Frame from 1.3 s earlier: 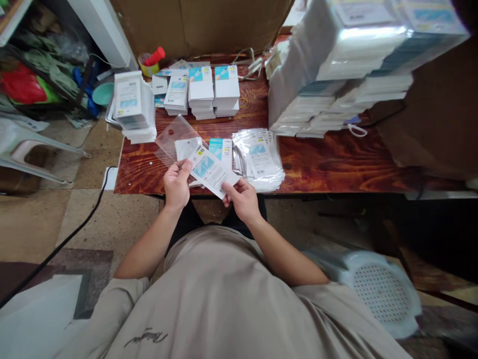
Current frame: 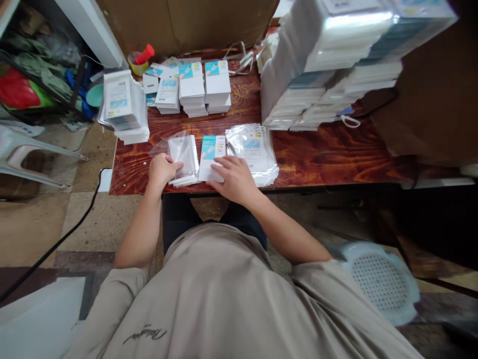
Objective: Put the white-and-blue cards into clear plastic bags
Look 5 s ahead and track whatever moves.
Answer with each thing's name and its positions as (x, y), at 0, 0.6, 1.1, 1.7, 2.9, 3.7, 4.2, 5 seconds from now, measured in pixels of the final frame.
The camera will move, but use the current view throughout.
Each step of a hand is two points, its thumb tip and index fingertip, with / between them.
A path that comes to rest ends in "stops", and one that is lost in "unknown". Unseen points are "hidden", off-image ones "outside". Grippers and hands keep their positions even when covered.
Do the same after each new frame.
white-and-blue card: (212, 160) (212, 160) (212, 160) (214, 170) (199, 162) (253, 150) stops
clear plastic bag: (178, 157) (173, 154) (167, 152) (164, 134) (200, 165) (253, 152) stops
white-and-blue card: hidden hidden hidden hidden hidden (212, 159) (213, 161) (220, 139)
left hand: (182, 165)/(173, 164) (173, 164)/(166, 162) (162, 154)/(164, 157) (185, 145)/(180, 152) (211, 168)/(209, 161) (173, 165)/(156, 158) (165, 163)/(155, 159) (171, 148)/(155, 140)
right hand: (211, 179)/(213, 168) (214, 181)/(212, 181) (214, 181)/(214, 184) (230, 165)/(232, 174) (212, 174)/(222, 165) (209, 185)/(211, 182) (213, 178)/(213, 182) (245, 142)/(236, 146)

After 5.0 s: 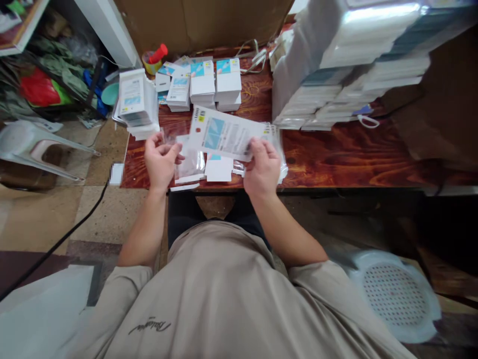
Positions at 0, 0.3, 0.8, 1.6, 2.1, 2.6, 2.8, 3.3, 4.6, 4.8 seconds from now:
white-and-blue card: (228, 136) (200, 138) (227, 176) (209, 149) (263, 149) (264, 148) (264, 148) (264, 148) hidden hidden
clear plastic bag: (176, 148) (196, 166) (181, 140) (210, 151) (263, 151) (264, 150) (264, 150) (264, 150) hidden hidden
white-and-blue card: hidden hidden hidden hidden (218, 161) (218, 161) (218, 157) (221, 172) (261, 149) (261, 149)
clear plastic bag: hidden hidden hidden hidden (183, 155) (178, 154) (174, 147) (180, 138) (261, 152) (261, 152)
left hand: (179, 144)/(164, 136) (209, 155)/(203, 147) (195, 143)/(195, 149) (225, 162)/(222, 159) (188, 160)/(174, 154) (180, 160)/(171, 152) (180, 152)/(177, 154) (189, 136)/(184, 144) (184, 163)/(173, 160) (179, 160)/(173, 159)
right hand: (253, 138)/(243, 142) (221, 131)/(218, 142) (242, 167)/(243, 174) (224, 173)/(231, 158) (249, 159)/(254, 149) (218, 178)/(217, 180) (223, 167)/(219, 169) (238, 164)/(239, 173) (217, 178)/(219, 167) (215, 180)/(215, 181)

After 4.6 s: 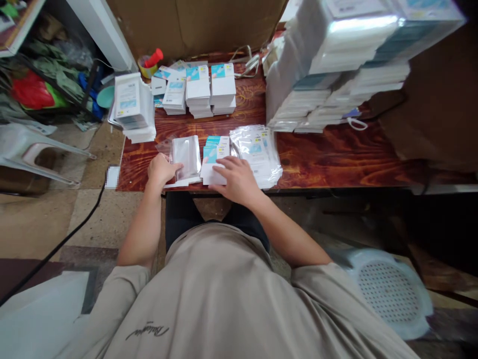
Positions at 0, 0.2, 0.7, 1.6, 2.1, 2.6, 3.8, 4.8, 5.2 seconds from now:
white-and-blue card: (214, 164) (214, 164) (219, 159) (213, 158) (210, 161) (201, 153) (254, 145) stops
clear plastic bag: (179, 159) (174, 157) (177, 153) (176, 141) (184, 144) (202, 155) (254, 146) stops
left hand: (182, 166)/(170, 162) (177, 163)/(171, 162) (182, 147)/(177, 154) (195, 148)/(191, 153) (205, 152)/(202, 150) (214, 159)/(211, 157) (177, 151)/(176, 160) (197, 157)/(192, 163) (185, 151)/(184, 156)
right hand: (215, 180)/(217, 169) (212, 182)/(212, 183) (233, 164)/(228, 162) (232, 165)/(234, 173) (223, 176)/(229, 163) (218, 172)/(226, 172) (216, 181)/(215, 182) (234, 162)/(237, 166) (225, 170)/(231, 182)

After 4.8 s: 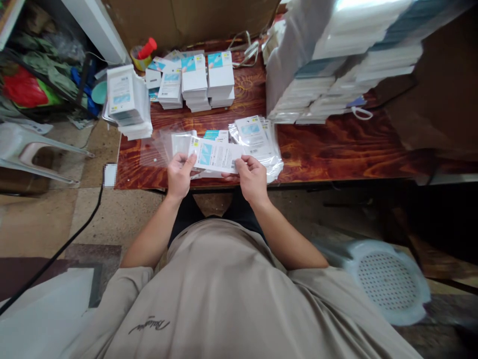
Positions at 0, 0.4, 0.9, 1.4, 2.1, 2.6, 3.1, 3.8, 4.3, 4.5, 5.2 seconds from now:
white-and-blue card: (217, 156) (205, 159) (196, 154) (254, 139) (258, 138) (258, 138) (258, 138) hidden hidden hidden hidden
clear plastic bag: (164, 149) (158, 147) (195, 155) (254, 141) (258, 140) (258, 140) (258, 140) hidden hidden hidden hidden
white-and-blue card: hidden hidden hidden (212, 159) (222, 155) (213, 155) (190, 156) (255, 134) (259, 141) stops
clear plastic bag: hidden hidden hidden (175, 148) (163, 132) (165, 130) (169, 142) (255, 136) (259, 143) stops
white-and-blue card: hidden hidden hidden hidden hidden hidden hidden (211, 155) (211, 155) (212, 157) (213, 167)
clear plastic bag: hidden hidden hidden hidden hidden hidden hidden (178, 151) (168, 141) stops
left hand: (194, 153)/(190, 159) (181, 147)/(181, 152) (212, 163)/(209, 157) (183, 155)/(169, 151) (180, 138)/(178, 145) (195, 143)/(195, 148) (187, 147)/(186, 146) (186, 154)/(171, 150) (175, 157)/(165, 150) (177, 156)/(169, 152) (187, 143)/(183, 151)
right hand: (233, 157)/(236, 161) (223, 165)/(230, 178) (217, 165)/(226, 157) (238, 156)/(244, 146) (240, 150)/(235, 160) (233, 154)/(228, 165) (209, 166)/(218, 172) (260, 148)/(268, 138) (211, 176)/(212, 175) (214, 177)/(215, 177) (232, 160)/(233, 169)

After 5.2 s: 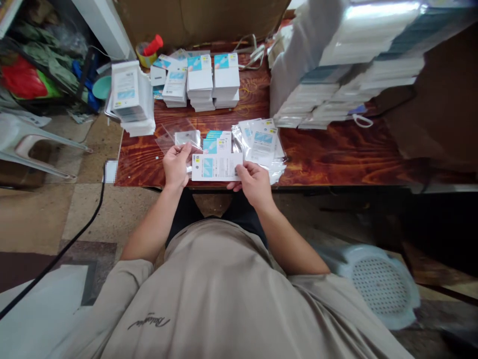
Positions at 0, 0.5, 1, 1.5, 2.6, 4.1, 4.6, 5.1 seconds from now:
white-and-blue card: (217, 167) (204, 161) (200, 148) (258, 138) (265, 144) (265, 144) (265, 144) hidden
clear plastic bag: (176, 140) (177, 129) (200, 150) (258, 140) (265, 146) (265, 146) (265, 146) hidden
white-and-blue card: hidden hidden hidden (215, 160) (221, 154) (196, 158) (210, 143) (267, 142)
clear plastic bag: hidden hidden hidden (184, 152) (164, 127) (188, 136) (209, 142) (267, 144)
left hand: (191, 141)/(187, 149) (187, 142)/(183, 148) (210, 157)/(208, 159) (199, 155)/(188, 153) (174, 136)/(173, 142) (198, 164)/(200, 166) (218, 169)/(213, 176) (202, 155)/(191, 152)
right hand: (237, 161)/(237, 169) (219, 174)/(222, 185) (222, 166)/(230, 163) (265, 151)/(271, 145) (239, 152)/(237, 158) (205, 177)/(207, 171) (221, 169)/(224, 172) (271, 147)/(286, 138)

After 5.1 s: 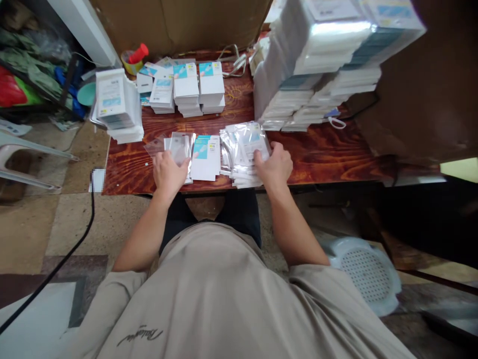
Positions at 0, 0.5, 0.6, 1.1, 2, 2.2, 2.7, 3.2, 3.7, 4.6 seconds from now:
white-and-blue card: (204, 162) (204, 162) (204, 161) (211, 158) (174, 149) (171, 150) (250, 142) stops
clear plastic bag: (177, 153) (177, 149) (172, 148) (159, 138) (173, 151) (171, 152) (251, 144) stops
white-and-blue card: hidden hidden hidden hidden hidden hidden (204, 162) (205, 159) (226, 143) (197, 163)
clear plastic bag: hidden hidden hidden hidden hidden hidden (180, 158) (163, 143) (151, 137) (138, 135)
left hand: (192, 160)/(181, 158) (175, 159)/(170, 162) (173, 155)/(171, 161) (166, 143)/(164, 147) (186, 159)/(187, 156) (187, 160)/(187, 158) (179, 164)/(167, 161) (163, 158)/(162, 162) (163, 151)/(156, 154) (159, 145)/(161, 153)
right hand: (257, 150)/(271, 142) (207, 176)/(211, 164) (205, 183)/(207, 176) (230, 156)/(227, 162) (188, 172)/(198, 184) (192, 174)/(204, 159) (257, 147)/(266, 142) (207, 179)/(206, 177) (236, 153)/(232, 152) (211, 162)/(217, 174)

